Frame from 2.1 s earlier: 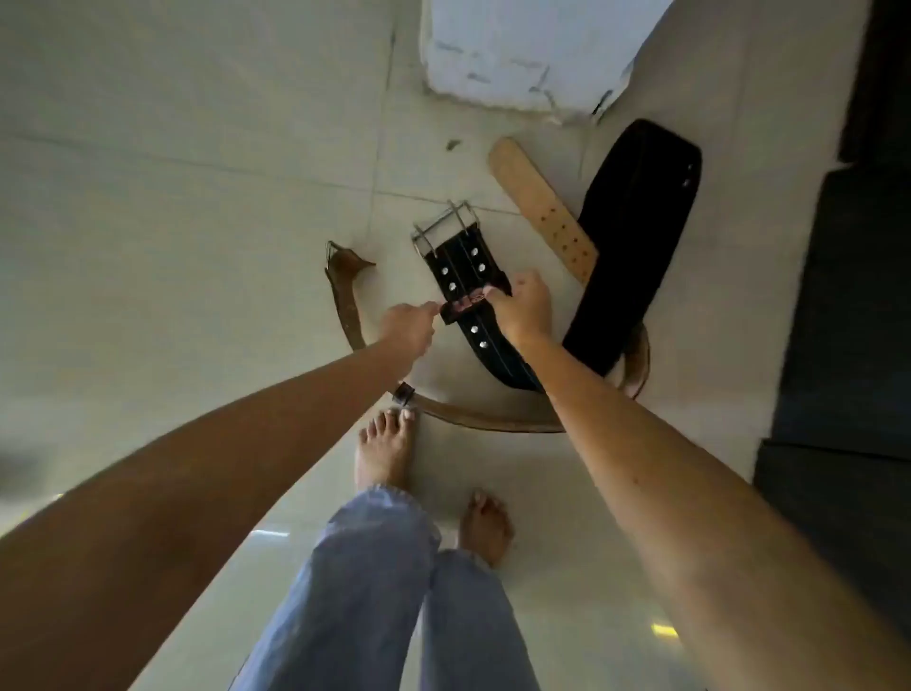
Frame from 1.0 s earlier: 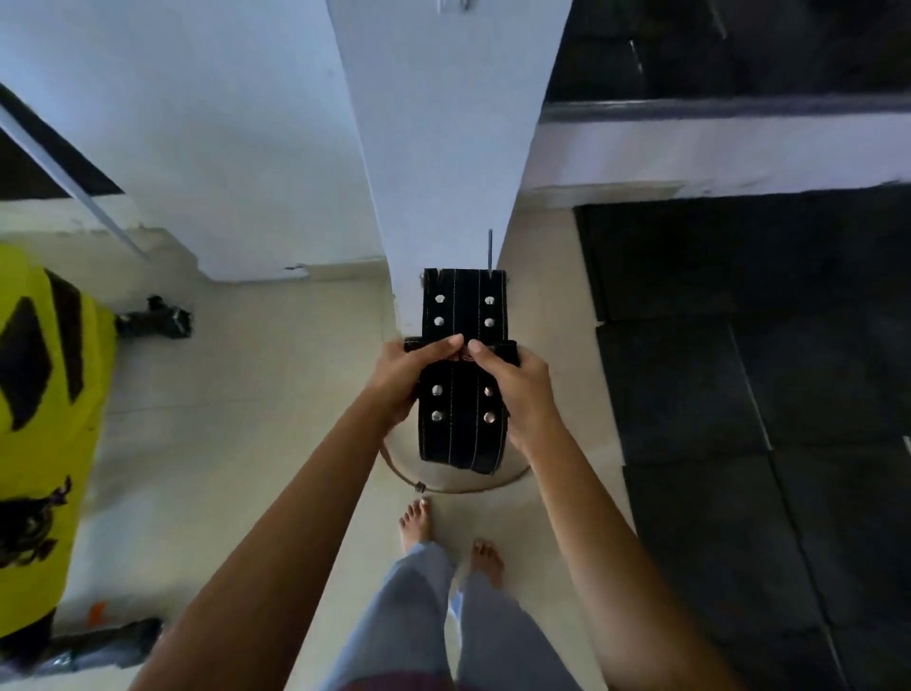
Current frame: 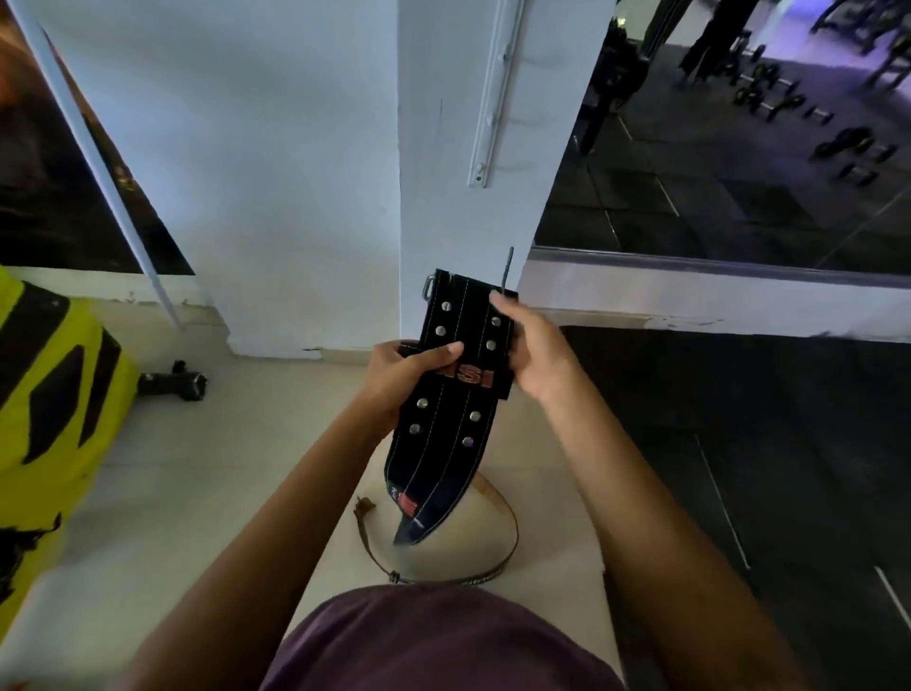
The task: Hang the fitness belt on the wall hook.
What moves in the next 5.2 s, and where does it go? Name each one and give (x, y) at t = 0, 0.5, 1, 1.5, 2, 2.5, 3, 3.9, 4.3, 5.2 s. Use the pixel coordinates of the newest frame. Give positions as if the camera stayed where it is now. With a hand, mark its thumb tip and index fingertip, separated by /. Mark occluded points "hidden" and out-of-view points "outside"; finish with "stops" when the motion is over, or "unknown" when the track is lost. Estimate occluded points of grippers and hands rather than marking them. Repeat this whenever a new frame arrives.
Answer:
black USI weightlifting belt with red logo: (434, 463) (428, 456) (448, 482) (468, 485) (461, 486) (464, 489) (480, 432) outside outside outside
left hand: (459, 351)/(453, 359) (455, 334)/(445, 340) (442, 285)/(440, 292) (482, 456)/(477, 435) (483, 373)/(478, 351) (457, 309)/(480, 330) (482, 239)/(491, 255) unknown
right hand: (478, 314)/(475, 311) (452, 442)/(445, 421) (469, 378)/(467, 360) (492, 382)/(493, 370) (501, 379)/(504, 361) (495, 380)/(493, 364) (538, 248)/(529, 247) unknown

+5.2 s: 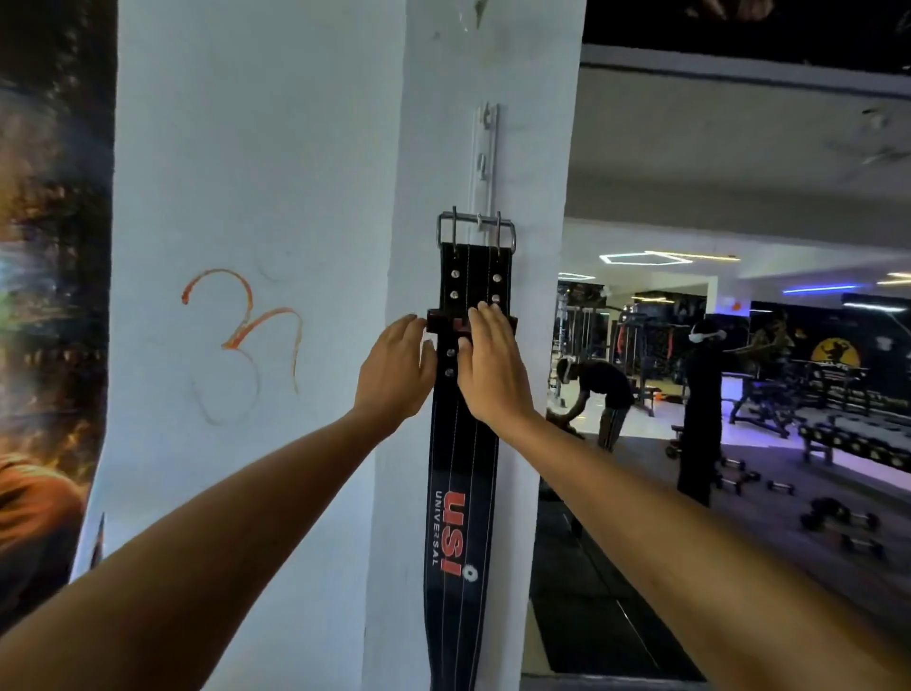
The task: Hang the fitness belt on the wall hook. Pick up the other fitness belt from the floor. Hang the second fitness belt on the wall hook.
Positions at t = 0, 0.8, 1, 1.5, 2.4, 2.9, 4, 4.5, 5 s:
left hand: (428, 340)/(423, 319) outside outside outside outside outside outside outside outside
right hand: (465, 339)/(475, 309) outside outside outside outside outside outside outside outside

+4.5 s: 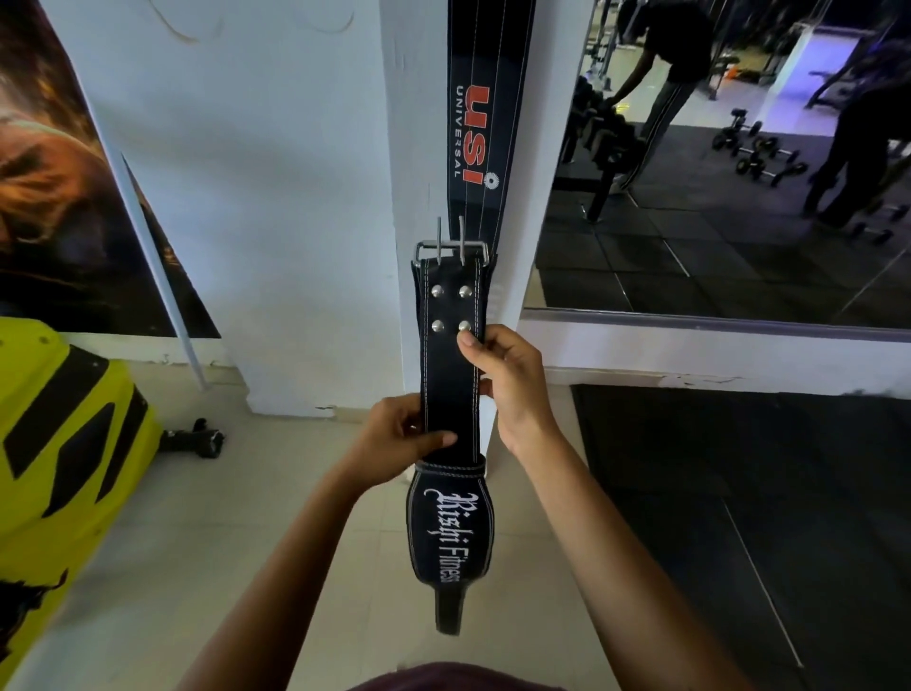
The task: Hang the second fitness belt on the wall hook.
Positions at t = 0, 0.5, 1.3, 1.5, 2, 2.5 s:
black Rishi Fitness belt with tan inner side: (450, 520) (470, 526) (411, 419) (393, 364) (459, 108) outside
left hand: (450, 436)/(451, 416) (467, 389)/(460, 389) (430, 224)/(416, 199) (413, 153)/(397, 134) outside outside
right hand: (457, 337)/(458, 348) (478, 358)/(479, 367) (451, 237)/(483, 175) (434, 173)/(459, 139) outside outside

